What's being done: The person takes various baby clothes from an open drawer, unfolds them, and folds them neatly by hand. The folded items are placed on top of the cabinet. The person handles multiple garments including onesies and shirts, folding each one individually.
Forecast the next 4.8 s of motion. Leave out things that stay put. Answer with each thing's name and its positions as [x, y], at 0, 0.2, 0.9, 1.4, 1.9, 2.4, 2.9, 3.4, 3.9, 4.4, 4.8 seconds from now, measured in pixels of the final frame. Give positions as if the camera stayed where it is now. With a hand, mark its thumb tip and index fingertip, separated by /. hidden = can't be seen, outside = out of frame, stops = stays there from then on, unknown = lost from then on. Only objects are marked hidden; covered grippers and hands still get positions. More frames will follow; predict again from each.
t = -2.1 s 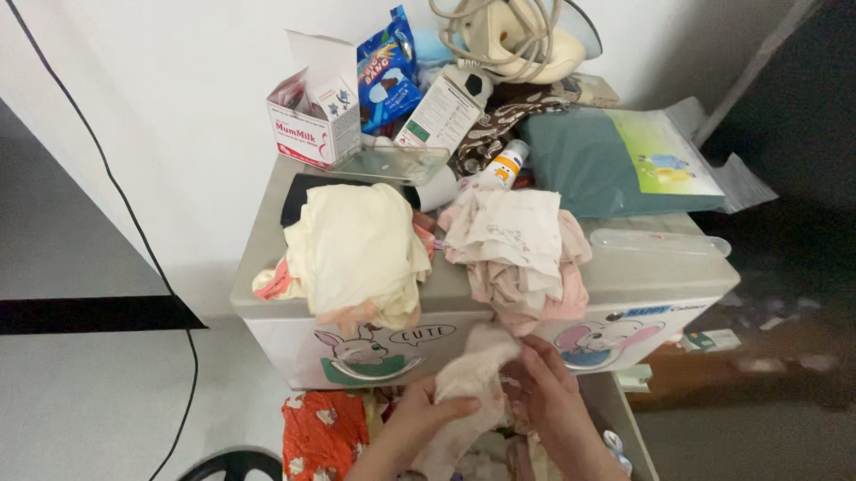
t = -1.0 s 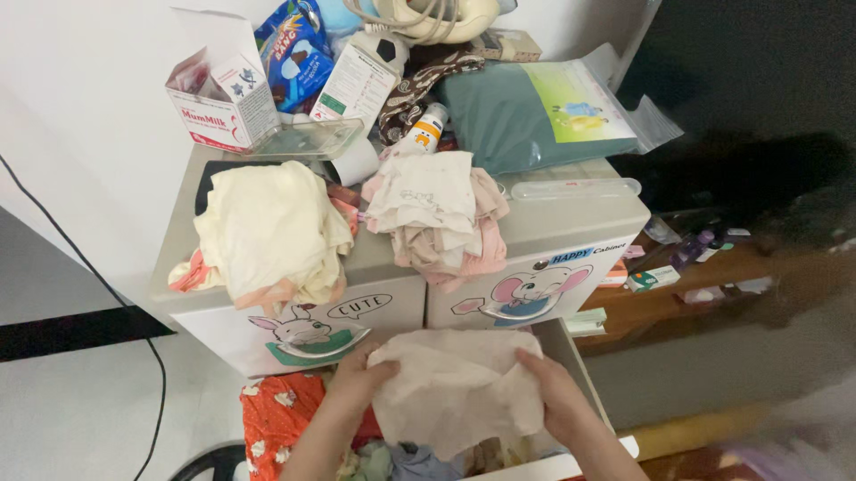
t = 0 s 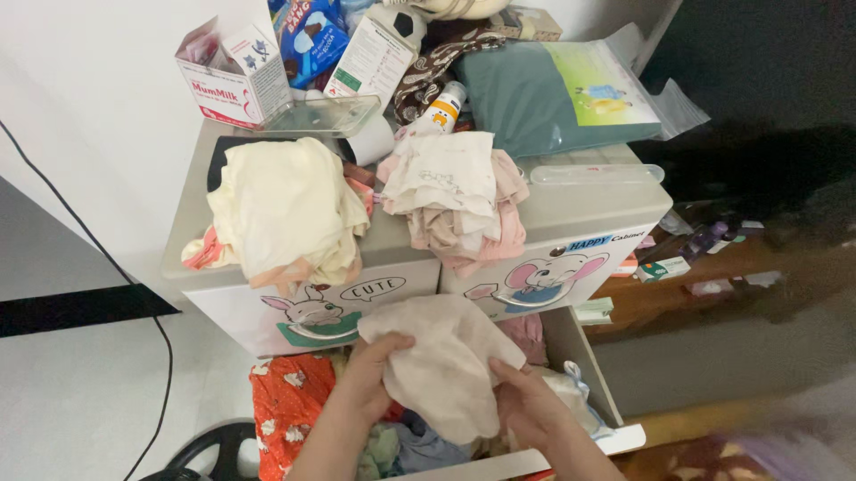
white bunny-print cloth: [444, 363] [441, 370] [449, 354] [444, 357] [426, 361] [447, 341] [448, 388] [478, 364] [559, 349] [551, 381] [570, 390]
left hand: [407, 338]/[416, 321] [397, 345]/[402, 326] [387, 347]/[390, 329] [358, 324]/[359, 300] [351, 323]/[363, 313] [345, 310]/[352, 294] [437, 335]/[452, 344] [456, 327]/[469, 316] [478, 343]/[484, 335] [419, 357]/[421, 349] [425, 354]/[427, 346]
right hand: [495, 361]/[477, 347] [503, 352]/[486, 345] [502, 369]/[498, 347] [530, 340]/[534, 306] [525, 355]/[520, 340] [548, 333]/[541, 317] [467, 350]/[466, 337] [508, 322]/[503, 302] [577, 324]/[572, 320] [545, 370]/[558, 335] [529, 400]/[521, 376]

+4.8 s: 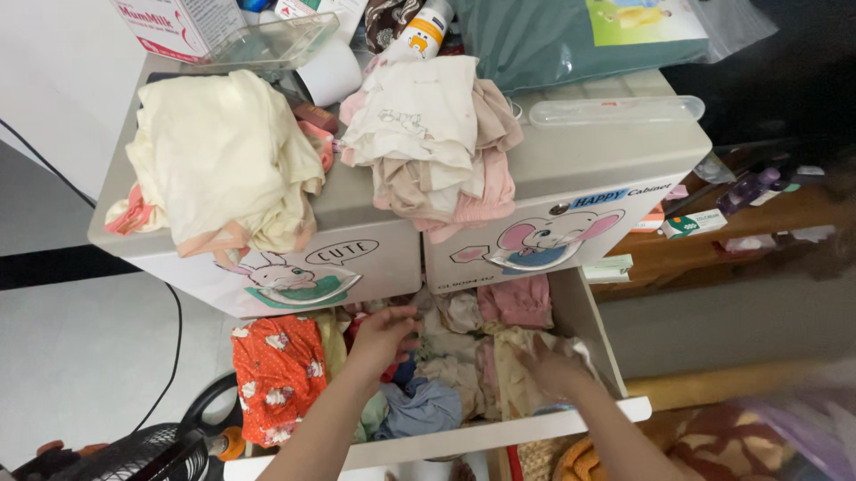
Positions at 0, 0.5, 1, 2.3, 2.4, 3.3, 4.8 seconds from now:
cream top with blue trim: [449, 374] [426, 368] [452, 345] [413, 334] [403, 342] [441, 426] [383, 397]
left hand: [410, 324]/[414, 314] [377, 332]/[382, 324] [438, 363]/[429, 332] [368, 331]/[376, 321] [390, 366]/[392, 339] [439, 384]/[429, 335] [327, 320]/[332, 324]
right hand: [527, 372]/[520, 345] [428, 380]/[431, 351] [466, 319]/[466, 326] [463, 331]/[467, 308] [462, 330]/[464, 302] [484, 339]/[469, 312] [463, 428]/[477, 395]

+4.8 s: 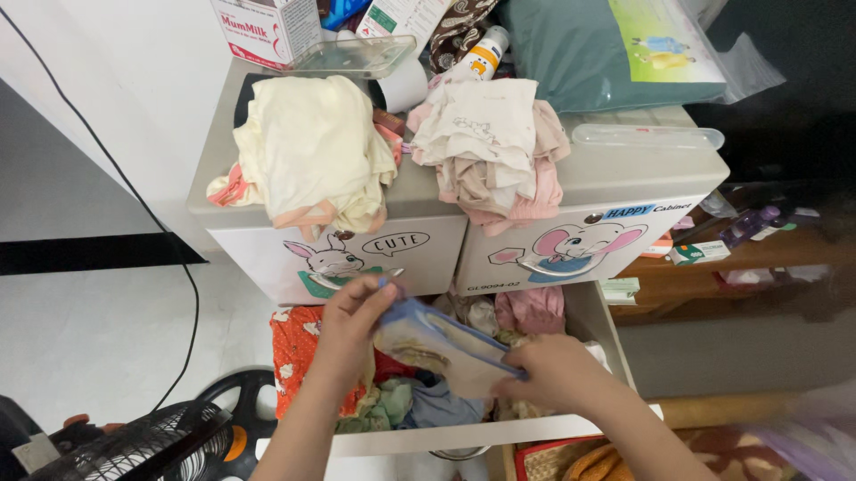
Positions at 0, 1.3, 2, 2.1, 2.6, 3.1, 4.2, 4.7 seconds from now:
cream top with blue trim: [444, 350] [482, 403] [486, 373] [480, 369] [471, 359] [481, 363] [488, 314] [482, 323]
left hand: [390, 289]/[392, 294] [545, 347]/[546, 324] [460, 337]/[473, 327] [451, 335]/[464, 320] [451, 329]/[455, 316] [427, 308]/[430, 317] [410, 291]/[404, 299] [397, 278]/[415, 283]
right hand: [500, 396]/[510, 371] [573, 329]/[507, 308] [530, 311]/[477, 309] [545, 301]/[491, 296] [523, 321]/[493, 316] [563, 310]/[546, 302] [593, 285]/[571, 278] [537, 295]/[558, 271]

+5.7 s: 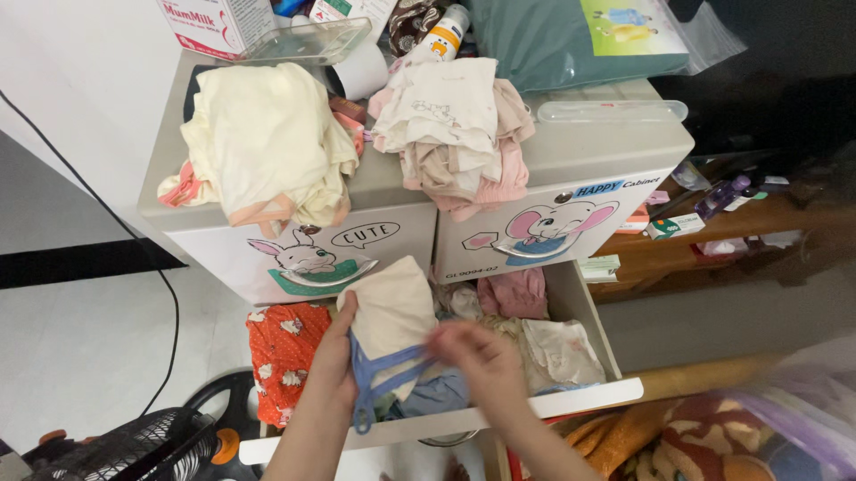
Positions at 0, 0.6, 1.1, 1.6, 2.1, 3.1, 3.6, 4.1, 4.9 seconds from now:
cream top with blue trim: [393, 330] [360, 331] [318, 336] [293, 349] [258, 368] stops
light blue cartoon shirt: [436, 394] [436, 394] [436, 394] [419, 356] [411, 303] [370, 376] [437, 340] [437, 352] [369, 354]
left hand: [353, 293]/[387, 291] [307, 311]/[333, 309] [275, 321]/[300, 316] [279, 333]/[280, 328] [355, 331]/[341, 317] [433, 366]/[446, 344] [382, 283]/[389, 271] [438, 332]/[432, 285] [400, 310]/[394, 285]
right hand: [443, 338]/[431, 335] [429, 357]/[425, 353] [441, 364]/[442, 343] [454, 325]/[448, 333] [485, 273]/[469, 273] [463, 361]/[454, 335] [524, 272]/[514, 272] [545, 259]/[508, 255] [505, 343]/[489, 321]

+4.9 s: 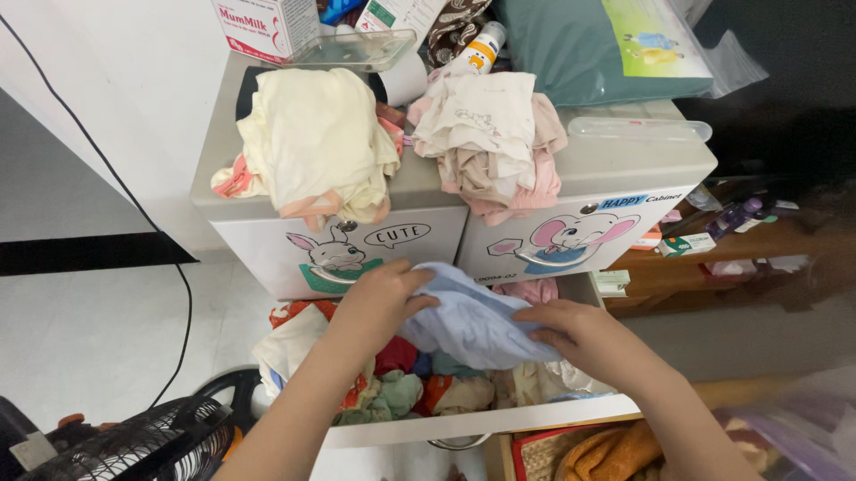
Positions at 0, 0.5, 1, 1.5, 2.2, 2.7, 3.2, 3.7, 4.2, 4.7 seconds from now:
light blue cartoon shirt: [471, 321] [466, 341] [499, 321] [482, 299] [459, 304] [497, 304] [510, 299] [528, 318] [490, 353] [484, 337]
left hand: [433, 305]/[427, 281] [414, 326]/[405, 301] [432, 279]/[414, 273] [438, 242]/[407, 228] [457, 292]/[475, 233] [477, 274]/[472, 258] [522, 305]/[491, 223] [532, 352]/[540, 285] [475, 291]/[487, 292] [446, 311]/[453, 323]
right hand: [534, 340]/[518, 319] [526, 360]/[532, 349] [577, 293]/[573, 289] [560, 273]/[567, 269] [485, 268]/[483, 242] [495, 251]/[517, 232] [474, 281]/[511, 248] [505, 308]/[501, 276] [552, 256]/[521, 267] [498, 325]/[498, 315]

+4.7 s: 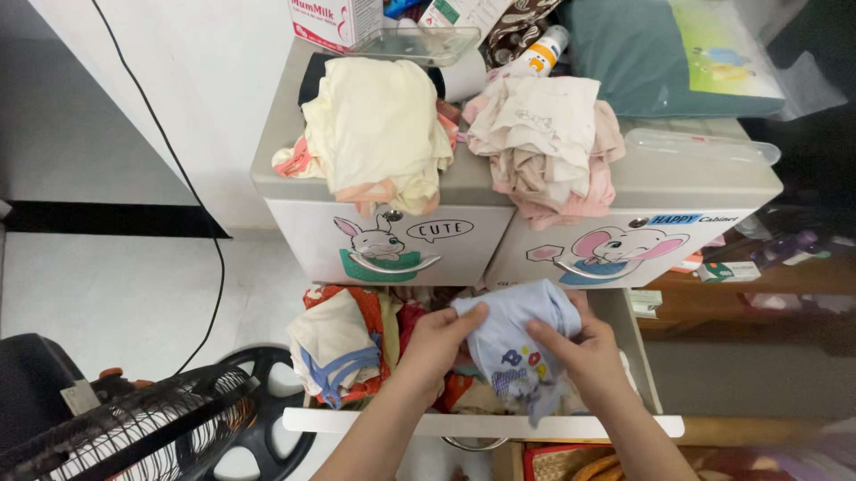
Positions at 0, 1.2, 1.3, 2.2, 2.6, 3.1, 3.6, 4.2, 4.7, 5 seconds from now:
cream top with blue trim: [334, 347] [340, 315] [344, 307] [602, 312] [645, 317] [653, 313] [607, 319] [618, 332] [617, 320] [610, 328]
light blue cartoon shirt: [519, 342] [299, 345] [305, 346] [328, 348] [324, 349] [319, 343] stops
teal garment: [476, 348] [476, 348] [476, 348] [476, 348] [476, 348] [476, 348] [476, 348] [476, 348] [481, 345] [479, 319]
left hand: [481, 312]/[486, 324] [277, 330]/[246, 302] [281, 334]/[252, 303] [322, 334]/[288, 295] [374, 359]/[356, 304] [471, 331]/[453, 296] [562, 325]/[555, 312] [520, 344]/[508, 330] [469, 350]/[465, 349] [470, 316]/[470, 310]
right hand: [533, 331]/[532, 321] [344, 345]/[356, 333] [343, 336]/[349, 326] [621, 324]/[614, 319] [658, 335]/[653, 330] [656, 324]/[640, 318] [594, 329]/[586, 326] [610, 359]/[623, 330] [596, 336]/[598, 314] [585, 326]/[588, 311]

